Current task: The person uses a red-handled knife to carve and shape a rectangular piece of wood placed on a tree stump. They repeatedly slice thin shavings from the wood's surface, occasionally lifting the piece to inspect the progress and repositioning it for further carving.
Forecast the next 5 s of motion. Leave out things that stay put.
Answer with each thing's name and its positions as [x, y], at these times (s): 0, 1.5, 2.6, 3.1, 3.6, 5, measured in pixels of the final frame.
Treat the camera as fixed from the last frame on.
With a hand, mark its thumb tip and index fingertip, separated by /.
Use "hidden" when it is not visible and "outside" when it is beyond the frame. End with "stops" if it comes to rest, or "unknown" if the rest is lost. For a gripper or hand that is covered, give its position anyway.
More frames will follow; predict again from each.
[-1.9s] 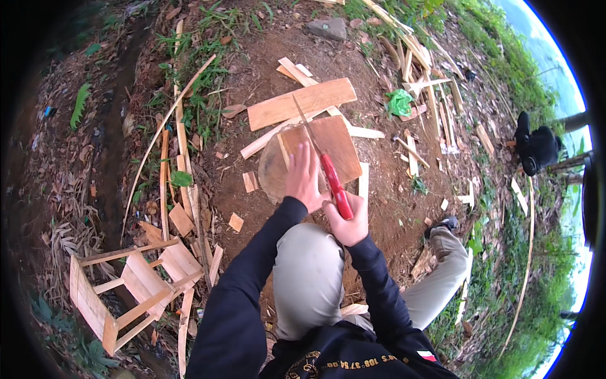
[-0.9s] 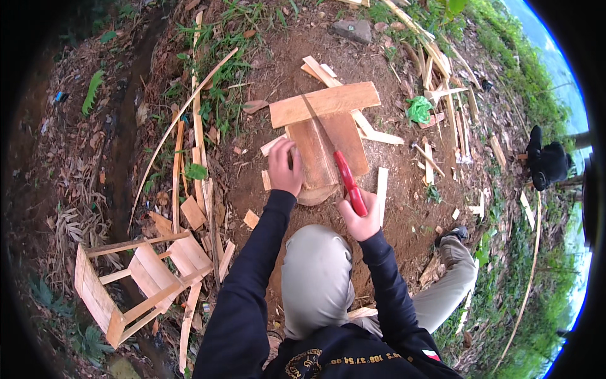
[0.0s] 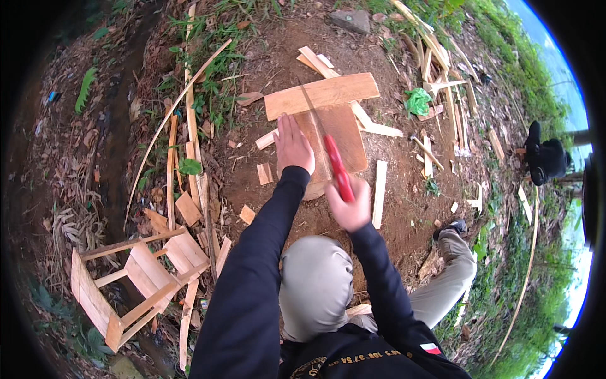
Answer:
red-handled saw knife: [328, 140] [325, 148] [316, 142] [316, 144] [320, 153] [324, 146]
left hand: [301, 136]/[288, 116] [298, 134]/[286, 116] [295, 135]/[282, 120] [286, 131]/[273, 130] [282, 132]/[276, 142] [280, 134]/[274, 143]

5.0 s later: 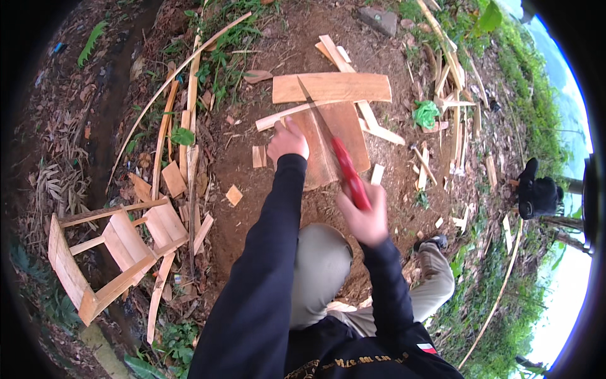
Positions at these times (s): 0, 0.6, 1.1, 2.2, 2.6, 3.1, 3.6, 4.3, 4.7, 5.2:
red-handled saw knife: [336, 144] [348, 174] [327, 131] [352, 150] [344, 149] [349, 153] [334, 111] [356, 147] [336, 127] [354, 121]
short wide wooden board: [329, 144] [327, 145] [330, 142] [330, 124] [328, 124] [331, 127] [331, 126] [327, 135] [330, 135] [336, 146]
left hand: [289, 119]/[280, 127] [288, 121]/[279, 127] [296, 118]/[287, 126] [290, 102]/[284, 112] [297, 111]/[284, 118] [303, 113]/[288, 113] [302, 112]/[287, 115] [299, 121]/[281, 119] [304, 119]/[288, 124] [310, 125]/[296, 126]
right hand: [340, 196]/[351, 207] [347, 222]/[358, 232] [334, 186]/[345, 195] [357, 205]/[368, 215] [348, 201]/[355, 211] [349, 205]/[357, 215] [334, 165]/[345, 176] [362, 201]/[370, 211] [337, 179]/[346, 191] [344, 163]/[348, 171]

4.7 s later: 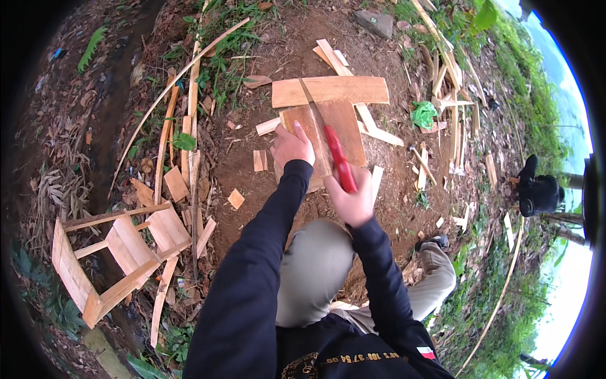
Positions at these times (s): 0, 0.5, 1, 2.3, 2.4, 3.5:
red-handled saw knife: [329, 131] [346, 124] [321, 125] [306, 130] [306, 130] [305, 138]
short wide wooden board: [324, 138] [330, 149] [310, 151] stops
left hand: [297, 124]/[282, 128] [304, 129]/[290, 131] [252, 152]/[249, 154] [255, 157]/[251, 159] [262, 153]/[253, 151] [285, 136]/[274, 146]
right hand: [331, 182]/[341, 193] [338, 165]/[342, 173] [328, 170]/[336, 177] [304, 165]/[310, 171] [306, 166]/[313, 173] [310, 184]/[318, 193]

